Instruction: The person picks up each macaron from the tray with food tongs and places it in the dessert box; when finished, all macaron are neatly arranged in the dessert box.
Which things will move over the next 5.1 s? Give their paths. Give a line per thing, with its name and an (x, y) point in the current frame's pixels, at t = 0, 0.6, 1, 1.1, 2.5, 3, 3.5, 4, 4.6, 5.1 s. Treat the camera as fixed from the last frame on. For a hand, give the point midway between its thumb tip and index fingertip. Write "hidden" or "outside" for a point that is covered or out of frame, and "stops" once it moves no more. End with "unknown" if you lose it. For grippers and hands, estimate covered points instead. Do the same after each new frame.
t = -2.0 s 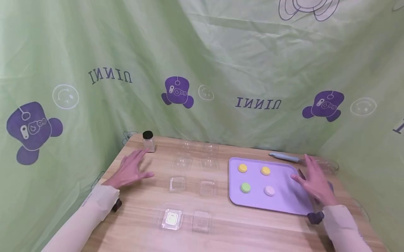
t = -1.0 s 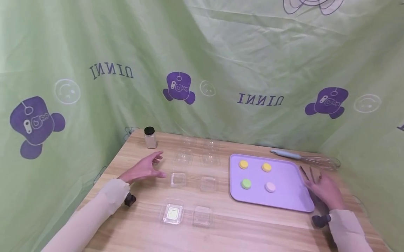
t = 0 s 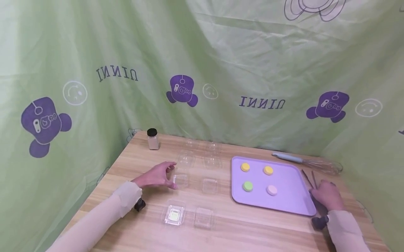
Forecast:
metal food tongs: (313, 185) (313, 184) (312, 182) (313, 181) (304, 159) (278, 155) (264, 161) (259, 167) stops
right hand: (318, 191) (316, 191) (317, 187) (318, 187) (304, 159) (278, 156) (265, 163) (260, 169) (258, 173) (259, 173)

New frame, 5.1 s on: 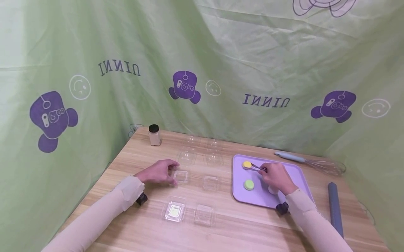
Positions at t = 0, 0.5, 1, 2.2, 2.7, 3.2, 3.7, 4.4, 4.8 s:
metal food tongs: (259, 169) (262, 165) (266, 157) (241, 139) (220, 142) (205, 152) (197, 165) (195, 172) (192, 173)
yellow macaron: (247, 165) (251, 160) (255, 149) (227, 130) (206, 135) (190, 147) (183, 161) (182, 171) (179, 173)
right hand: (261, 173) (264, 169) (269, 159) (242, 142) (221, 144) (205, 156) (197, 167) (195, 174) (192, 176)

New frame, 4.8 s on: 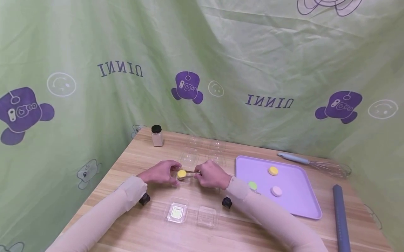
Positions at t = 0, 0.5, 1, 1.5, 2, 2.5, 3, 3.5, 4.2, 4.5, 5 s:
metal food tongs: (194, 174) (194, 174) (195, 174) (195, 173) (198, 168) (212, 153) (235, 147) (253, 145) (263, 146) (267, 148) (279, 156)
left hand: (180, 176) (180, 176) (179, 176) (179, 177) (179, 176) (179, 175) (181, 166) (203, 171) (211, 179) stops
right hand: (194, 176) (194, 176) (195, 177) (195, 176) (198, 170) (212, 156) (235, 149) (252, 147) (263, 147) (268, 150) (278, 157)

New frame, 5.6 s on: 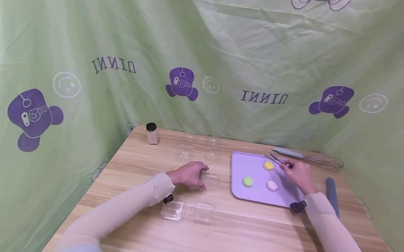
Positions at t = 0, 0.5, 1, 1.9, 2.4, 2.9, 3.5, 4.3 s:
metal food tongs: (283, 163) (282, 167) (280, 170) (279, 169) (283, 164) (283, 156) (271, 151) (250, 156)
yellow macaron: (268, 166) (268, 166) (269, 166) (269, 164) (272, 157) (272, 147) (259, 142) (237, 149)
right hand: (282, 165) (284, 171) (282, 175) (281, 174) (285, 167) (284, 159) (272, 153) (251, 159)

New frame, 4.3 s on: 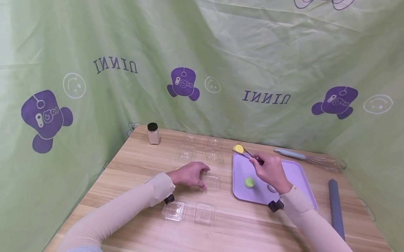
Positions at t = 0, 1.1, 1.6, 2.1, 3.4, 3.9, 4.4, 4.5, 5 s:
metal food tongs: (251, 157) (229, 175) (225, 179) (224, 182) (235, 168) (244, 163) (258, 160) (260, 160) (268, 164)
yellow macaron: (239, 149) (215, 171) (212, 177) (211, 181) stops
left hand: (208, 181) (208, 180) (208, 180) (208, 180) (208, 180) (204, 166) (179, 182) (176, 189) (171, 203)
right hand: (252, 160) (230, 179) (225, 183) (224, 185) (236, 171) (245, 166) (258, 163) (260, 163) (268, 166)

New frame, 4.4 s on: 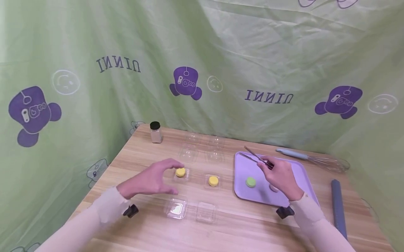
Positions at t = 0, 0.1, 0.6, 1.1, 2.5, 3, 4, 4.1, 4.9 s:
metal food tongs: (260, 160) (262, 160) (270, 163) (272, 170) (265, 188) (265, 187) (273, 171) (274, 166) (238, 155)
green macaron: (251, 182) (251, 182) (251, 182) (251, 182) (251, 181) (251, 181) (260, 160) (261, 156) (222, 147)
left hand: (180, 181) (178, 188) (173, 201) (175, 204) stops
right hand: (260, 163) (263, 163) (270, 166) (273, 173) (266, 192) (266, 192) (274, 174) (275, 170) (239, 160)

